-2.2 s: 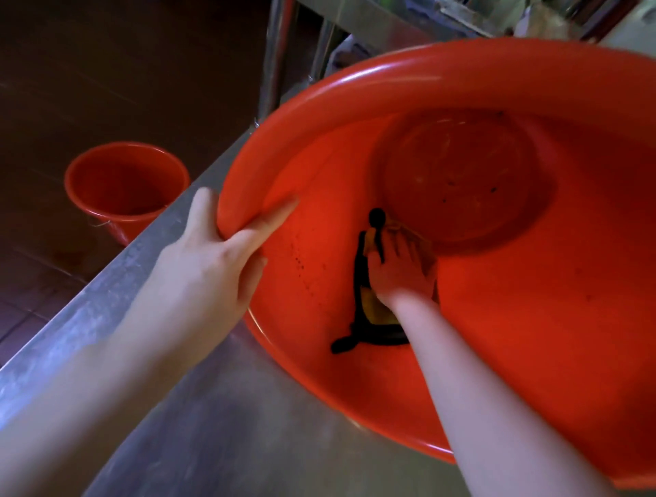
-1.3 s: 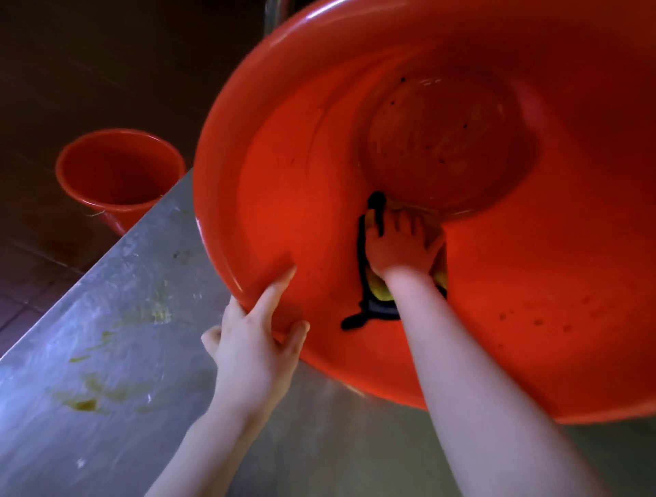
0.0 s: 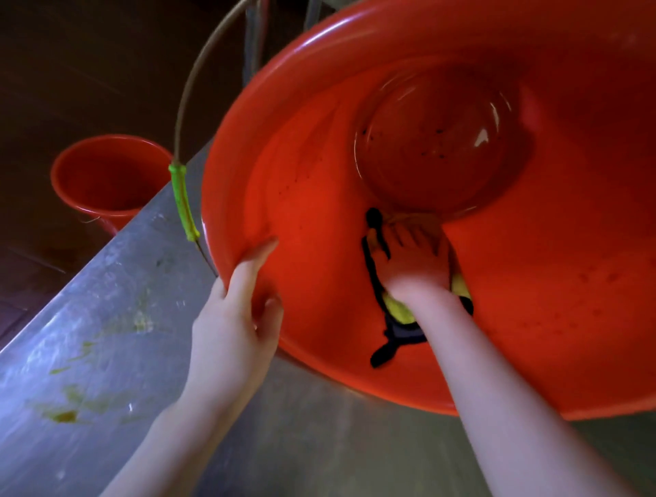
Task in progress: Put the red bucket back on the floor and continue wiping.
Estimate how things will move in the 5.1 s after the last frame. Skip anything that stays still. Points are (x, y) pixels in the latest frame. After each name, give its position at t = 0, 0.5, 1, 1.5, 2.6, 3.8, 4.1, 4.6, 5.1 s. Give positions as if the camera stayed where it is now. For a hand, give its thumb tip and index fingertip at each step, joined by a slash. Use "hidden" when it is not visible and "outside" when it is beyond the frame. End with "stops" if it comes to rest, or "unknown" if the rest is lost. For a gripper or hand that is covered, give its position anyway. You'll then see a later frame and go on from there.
large red plastic bucket with wire handle: (441, 205) (448, 237) (445, 225) (437, 225) (426, 207) (503, 285) (480, 255) (461, 237) (468, 239)
yellow cloth with black trim: (413, 282) (396, 285) (364, 339) (387, 276) (389, 262) (443, 318) (364, 359) (396, 277) (400, 285)
left hand: (272, 301)/(272, 238) (309, 354)/(306, 302) (312, 354)/(306, 300) (273, 325)/(278, 272) (295, 317)/(284, 261) (316, 321)/(324, 256) (306, 322)/(310, 270) (312, 356)/(313, 287) (258, 276)/(281, 195)
right hand: (376, 241)/(386, 221) (377, 241)/(392, 229) (329, 293)/(342, 255) (367, 233)/(382, 216) (365, 222)/(379, 206) (414, 273)/(426, 250) (322, 323)/(327, 279) (380, 233)/(391, 215) (375, 241)/(386, 219)

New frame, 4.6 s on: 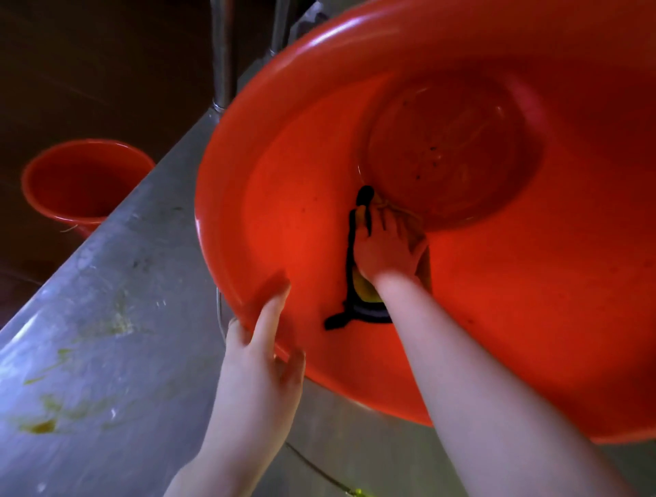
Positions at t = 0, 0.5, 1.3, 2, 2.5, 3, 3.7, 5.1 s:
large red plastic bucket with wire handle: (441, 215) (446, 215) (451, 178) (406, 201) (409, 216) (416, 228) (412, 217) (509, 112)
yellow cloth with black trim: (382, 264) (387, 272) (414, 283) (366, 271) (341, 298) (378, 276) (353, 317) (456, 223)
left hand: (299, 346)/(294, 275) (237, 267)/(253, 181) (248, 286)/(249, 211) (258, 330)/(240, 278) (266, 345)/(249, 289) (192, 261)/(197, 164) (255, 347)/(240, 275) outside
right hand: (364, 220)/(374, 203) (359, 228)/(369, 207) (381, 236)/(379, 218) (337, 225)/(351, 208) (319, 247)/(335, 218) (344, 234)/(352, 211) (316, 262)/(327, 231) (452, 157)/(438, 84)

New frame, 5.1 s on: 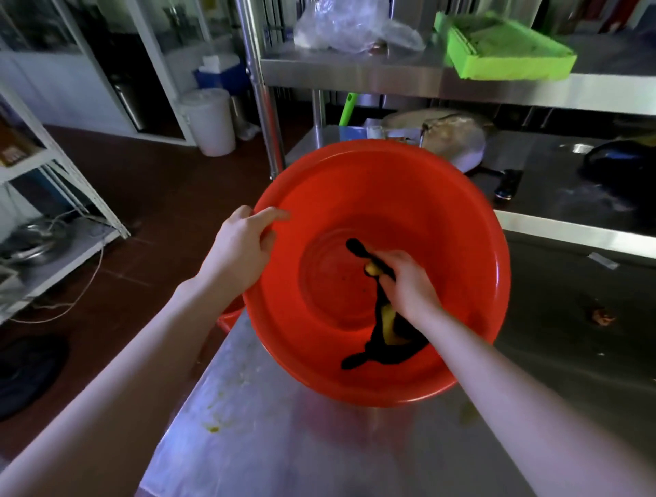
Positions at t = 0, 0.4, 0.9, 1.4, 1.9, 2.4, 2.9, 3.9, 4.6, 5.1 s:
large red plastic bucket with wire handle: (376, 272) (362, 257) (356, 249) (360, 247) (347, 243) (359, 245) (356, 243) (359, 246) (363, 255) (363, 256)
yellow cloth with black trim: (392, 313) (346, 246) (327, 273) (344, 239) (359, 276) (300, 279) (379, 286) (316, 309) (326, 342) (336, 347)
left hand: (269, 230)/(289, 209) (268, 211)/(283, 179) (252, 221)/(275, 181) (253, 225)/(276, 183) (244, 226)/(262, 183) (252, 230)/(272, 187) (255, 228)/(275, 183) (251, 240)/(272, 193) (255, 248)/(274, 203) (256, 249)/(274, 204)
right hand: (383, 278)/(366, 248) (337, 250)/(323, 218) (322, 303)/(302, 293) (346, 250)/(330, 219) (356, 288)/(353, 259) (296, 285)/(285, 265) (359, 285)/(358, 282) (312, 309)/(302, 293) (316, 335)/(302, 310) (323, 336)/(308, 313)

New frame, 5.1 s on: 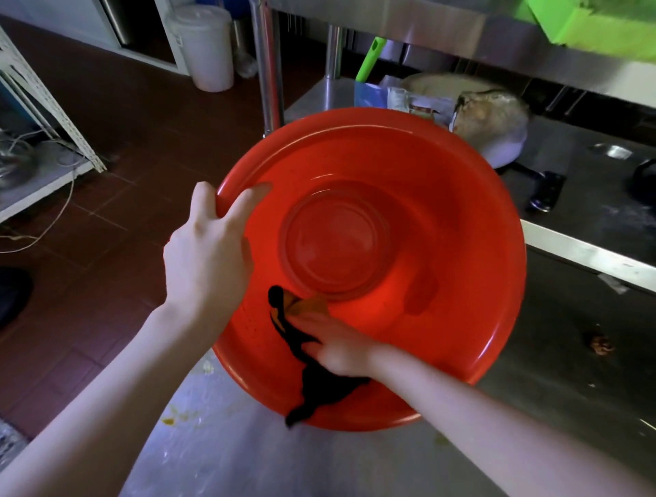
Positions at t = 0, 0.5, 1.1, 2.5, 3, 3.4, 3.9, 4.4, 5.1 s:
large red plastic bucket with wire handle: (366, 266) (357, 266) (350, 256) (292, 263) (297, 322) (283, 319) (266, 355) (248, 387) (287, 356)
yellow cloth with black trim: (316, 354) (367, 300) (352, 215) (423, 261) (606, 348) outside (330, 300) (310, 312) (293, 315)
left hand: (229, 239)/(259, 183) (222, 235)/(247, 178) (209, 245)/(231, 183) (255, 292)/(210, 230) (279, 373)/(255, 315) (313, 332)/(303, 288) (186, 239)/(199, 256) (176, 225)/(190, 168) (210, 232)/(228, 198)
right hand: (303, 341)/(289, 310) (358, 299)/(362, 281) (348, 222)/(332, 198) (462, 204)/(465, 153) outside outside (274, 181)/(306, 127) (210, 263)/(228, 219) (197, 287)/(219, 233)

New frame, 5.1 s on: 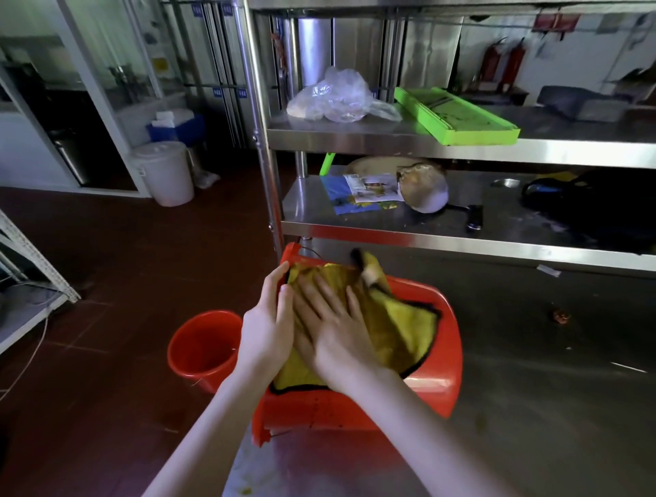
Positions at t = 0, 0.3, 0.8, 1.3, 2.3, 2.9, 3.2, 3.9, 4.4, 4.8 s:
large red plastic bucket with wire handle: (359, 354) (348, 361) (349, 370) (346, 368) (352, 375) (360, 387) (356, 385) (345, 378) (343, 360) (342, 370)
yellow cloth with black trim: (354, 326) (410, 327) (360, 353) (401, 337) (349, 369) (390, 343) (402, 350) (423, 347) (347, 345) (387, 352)
left hand: (288, 285)/(293, 262) (279, 300)/(285, 271) (259, 264)/(256, 249) (269, 309)/(273, 279) (305, 275)/(272, 246) (290, 296)/(272, 264) (278, 312)/(267, 274) (252, 350)/(260, 312) (268, 344)/(271, 309) (274, 287)/(268, 234)
right hand: (289, 323)/(287, 288) (376, 297)/(374, 276) (272, 367)/(266, 330) (364, 308)/(359, 286) (281, 368)/(287, 322) (312, 325)/(313, 292) (353, 328)/(356, 292) (373, 305)/(382, 286) (283, 336)/(287, 295) (340, 328)/(347, 289)

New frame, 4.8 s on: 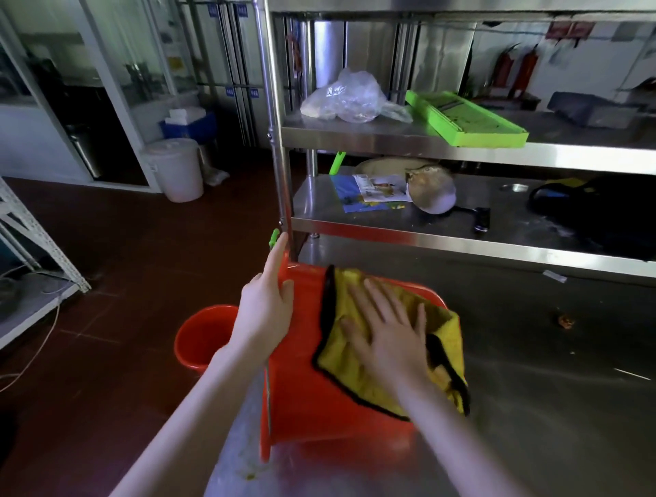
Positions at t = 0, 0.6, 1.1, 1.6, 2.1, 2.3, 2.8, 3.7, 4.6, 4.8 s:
large red plastic bucket with wire handle: (348, 359) (353, 354) (354, 352) (359, 340) (361, 342) (356, 347) (365, 352) (359, 363) (344, 359) (345, 360)
yellow cloth with black trim: (392, 343) (407, 334) (351, 340) (432, 343) (383, 332) (429, 338) (351, 358) (448, 368) (440, 363) (378, 334)
left hand: (286, 277)/(282, 226) (281, 329)/(279, 293) (286, 317)/(250, 264) (284, 340)/(298, 272) (278, 355)/(286, 284) (276, 372)/(284, 305) (310, 269)/(292, 234) (286, 348)/(284, 302) (280, 322)/(281, 290) (275, 311)/(282, 284)
right hand: (348, 319)/(355, 283) (367, 292)/(373, 270) (284, 320)/(293, 285) (396, 310)/(402, 280) (341, 306)/(348, 275) (379, 279)/(387, 270) (293, 354)/(297, 311) (406, 292)/(413, 286) (400, 293)/(407, 283) (310, 302)/(318, 277)

